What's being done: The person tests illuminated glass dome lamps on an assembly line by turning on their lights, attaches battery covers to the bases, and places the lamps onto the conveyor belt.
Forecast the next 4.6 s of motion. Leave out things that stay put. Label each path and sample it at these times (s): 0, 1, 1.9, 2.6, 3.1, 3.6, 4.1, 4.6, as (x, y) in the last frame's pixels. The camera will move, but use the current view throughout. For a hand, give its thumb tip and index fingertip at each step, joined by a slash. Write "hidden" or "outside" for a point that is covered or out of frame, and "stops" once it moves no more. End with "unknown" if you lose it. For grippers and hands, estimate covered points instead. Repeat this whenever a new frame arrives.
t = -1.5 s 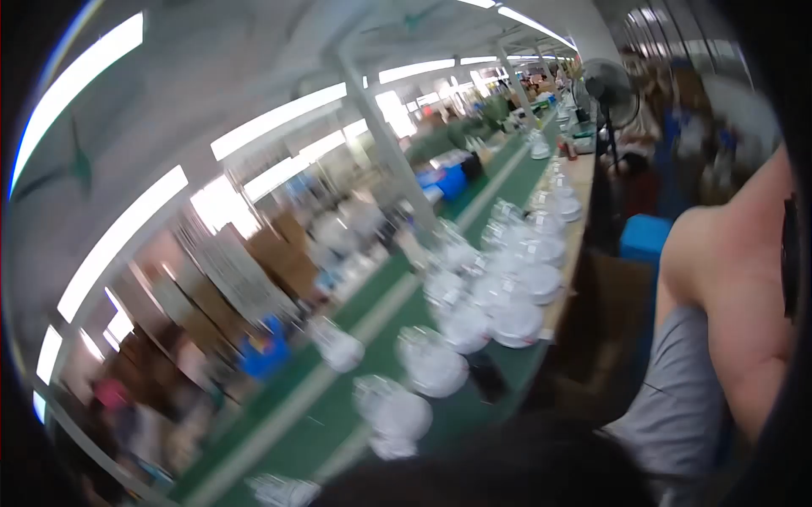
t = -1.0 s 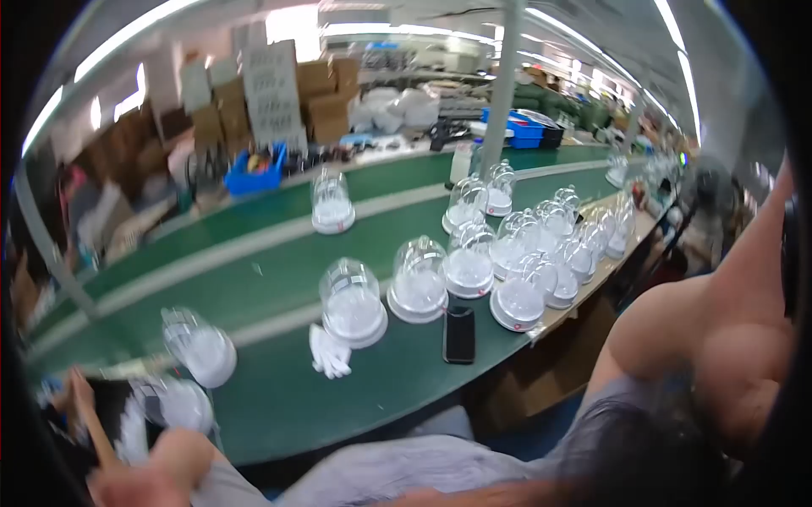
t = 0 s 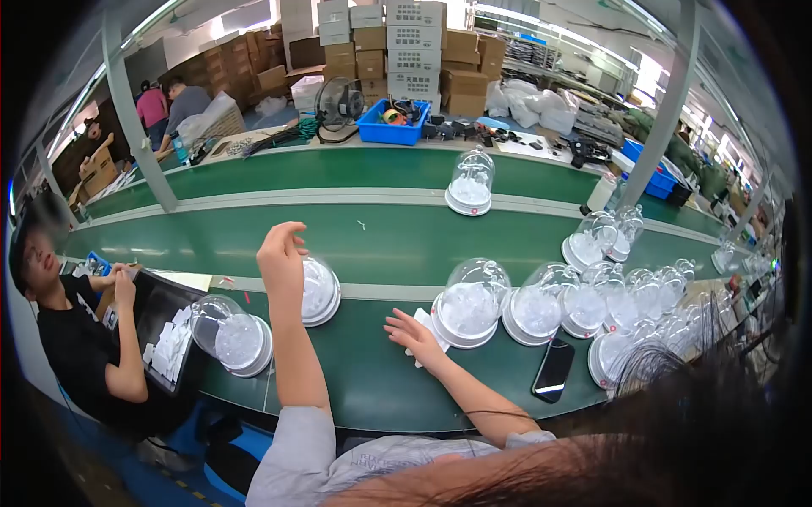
glass dome lamp with white base: (316, 286) (328, 275) (404, 291) (372, 309) (375, 329) (373, 303) (387, 292) (366, 281)
left hand: (292, 236)/(299, 228) (321, 234)/(318, 223) (335, 289)/(347, 268) (353, 259)/(363, 239) (353, 260)/(359, 249) (346, 267)/(359, 251) (354, 288)/(373, 279) (351, 229)/(346, 217)
right hand: (396, 335)/(394, 312) (403, 341)/(399, 317) (409, 339)/(407, 325) (419, 328)/(401, 324) (411, 330)/(389, 335) (412, 329)/(401, 318) (417, 326)/(412, 306) (419, 323)/(413, 308)

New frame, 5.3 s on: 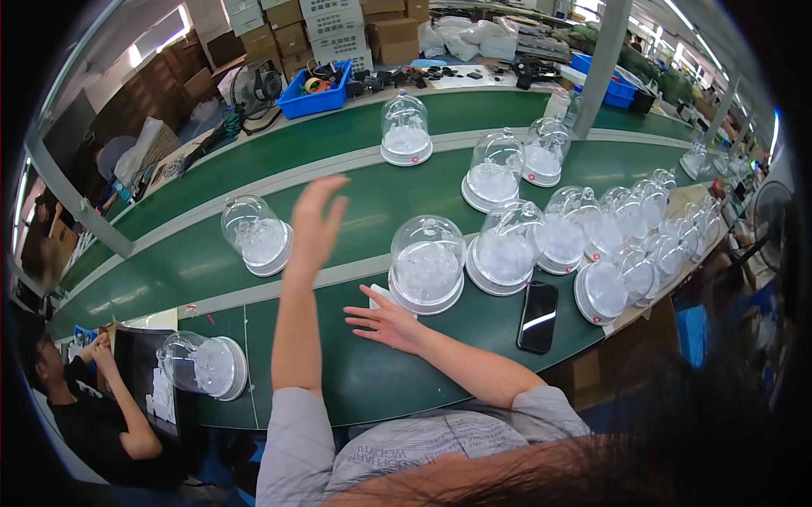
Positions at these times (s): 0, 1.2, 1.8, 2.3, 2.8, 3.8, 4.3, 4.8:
glass dome lamp with white base: (426, 265) (343, 282) (336, 290) (327, 281) (334, 286) (351, 292) (401, 248) (392, 246)
left hand: (337, 204)/(335, 183) (299, 225)/(305, 216) (312, 251)/(298, 219) (290, 249)/(282, 229) (299, 243)/(297, 233) (315, 256)/(315, 237) (336, 286)/(341, 267) (305, 258)/(306, 240)
right hand: (369, 310)/(363, 288) (375, 306)/(356, 304) (375, 301)/(350, 304) (389, 277)/(384, 280) (286, 268)/(300, 201) (394, 288)/(372, 302) (403, 289)/(404, 273) (409, 294)/(411, 272)

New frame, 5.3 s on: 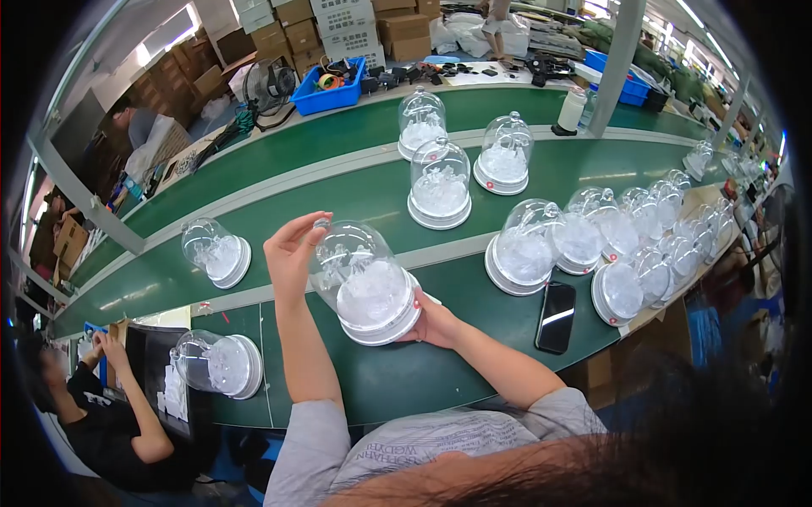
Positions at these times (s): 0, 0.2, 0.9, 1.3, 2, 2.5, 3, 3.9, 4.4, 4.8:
glass dome lamp with white base: (368, 284) (361, 293) (365, 321) (371, 295) (437, 258) (441, 248) (373, 212) (385, 203) stops
glass dome lamp with white base: (439, 184) (439, 184) (439, 184) (439, 184) (439, 184) (439, 184) (439, 184) (451, 184) (474, 221) (463, 224)
left hand: (318, 227)/(321, 212) (310, 226)/(327, 213) (344, 232)/(360, 211) (356, 257)/(353, 224) (350, 226)/(348, 211) (368, 219)/(366, 196) (298, 190)/(285, 183) (401, 154)/(399, 142) (427, 163)/(402, 163) (404, 181)/(405, 164)
right hand: (418, 283)/(389, 292) (420, 283)/(387, 292) (411, 285)/(381, 293) (418, 293)/(394, 289) (409, 313)/(410, 300) (415, 308)/(415, 297) (420, 299)/(418, 267) (443, 276)/(436, 253) (449, 274)/(436, 259) (456, 269)/(438, 265)

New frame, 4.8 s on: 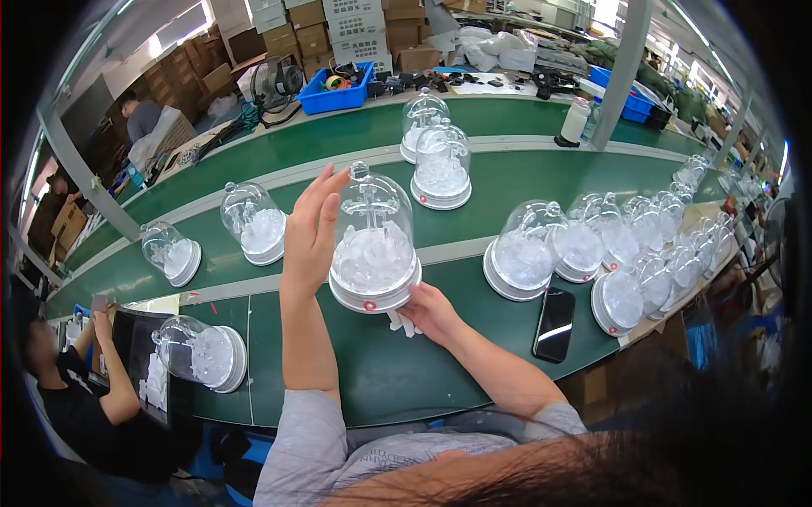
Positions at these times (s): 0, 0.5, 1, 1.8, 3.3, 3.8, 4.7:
glass dome lamp with white base: (373, 243) (382, 254) (387, 272) (412, 221) (400, 253) (420, 260) (395, 244)
left hand: (334, 193)/(344, 175) (352, 210)/(366, 181) (358, 212)/(375, 178) (333, 202)/(335, 183) (348, 252)/(382, 236) (379, 280)/(422, 261) (371, 218)/(386, 197)
right hand: (411, 286)/(395, 281) (424, 275)/(399, 281) (416, 286)/(393, 290) (450, 269)/(446, 254) (403, 305)/(409, 266) (405, 297)/(404, 266) (405, 306)/(401, 281)

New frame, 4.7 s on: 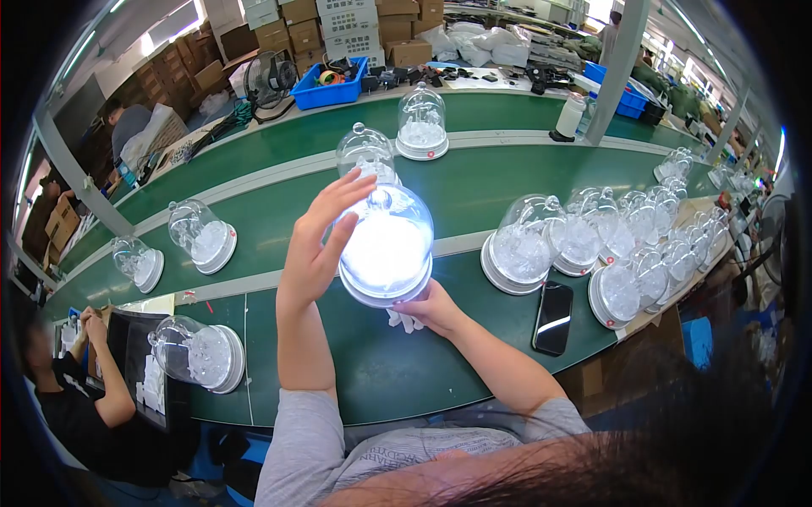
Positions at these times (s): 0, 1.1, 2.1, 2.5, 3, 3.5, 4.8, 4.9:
glass dome lamp with white base: (386, 245) (331, 233) (222, 229) stops
glass dome lamp with white base: (365, 157) (365, 157) (365, 157) (367, 176) (382, 235) (382, 256) (411, 225) (411, 226)
left hand: (359, 217)/(376, 194) (301, 180)/(290, 169) (327, 141)/(325, 127) (344, 144)/(341, 129) (357, 167)/(365, 162) (345, 181)/(371, 173) (314, 229)/(320, 209) (315, 228)/(321, 208)
right hand: (397, 306)/(393, 280) (399, 299)/(394, 263) (407, 283)/(397, 259) (408, 281)/(399, 262) (417, 272)/(393, 277) (423, 263)/(390, 268) (437, 268)/(444, 257) (438, 267)/(446, 254)

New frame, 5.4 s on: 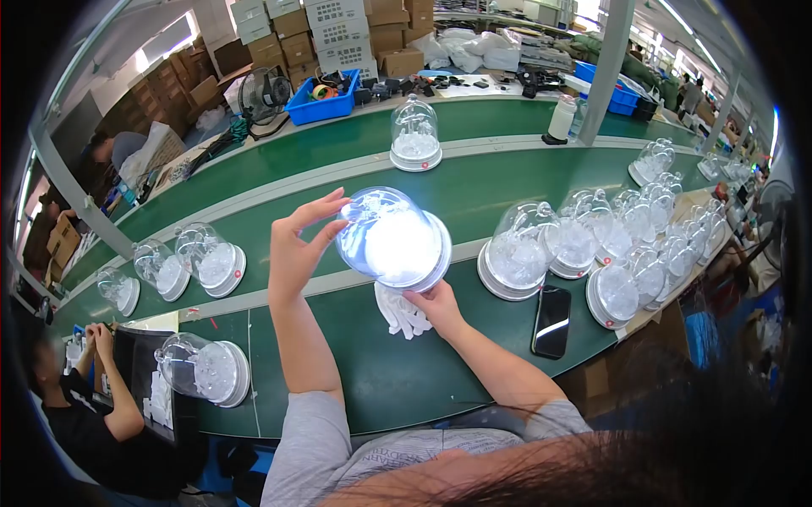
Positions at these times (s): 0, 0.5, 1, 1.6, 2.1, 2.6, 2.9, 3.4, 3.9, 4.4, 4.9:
glass dome lamp with white base: (393, 240) (393, 257) (387, 246) (379, 250) (386, 238) (418, 191) (395, 200) stops
glass dome lamp with white base: (206, 368) (206, 368) (206, 368) (206, 368) (206, 368) (206, 368) (206, 368) (205, 374) (303, 312) (393, 266) (356, 279)
left hand: (343, 224)/(347, 203) (357, 257)/(370, 251) (359, 225)/(368, 196) (352, 199)/(349, 177) (373, 186)/(366, 169) (399, 156)/(399, 148) (363, 214)/(356, 188) (167, 356)/(159, 348) (241, 303)/(247, 280) (320, 229)/(344, 208) (320, 240)/(324, 214)
right hand: (407, 293)/(410, 277) (403, 298)/(401, 278) (401, 301)/(398, 285) (398, 304)/(394, 297) (399, 294)/(394, 285) (407, 286)/(405, 269) (409, 287)/(402, 269) (404, 293)/(395, 275) (408, 285)/(381, 290) (445, 256)/(403, 254) (422, 273)/(398, 271)

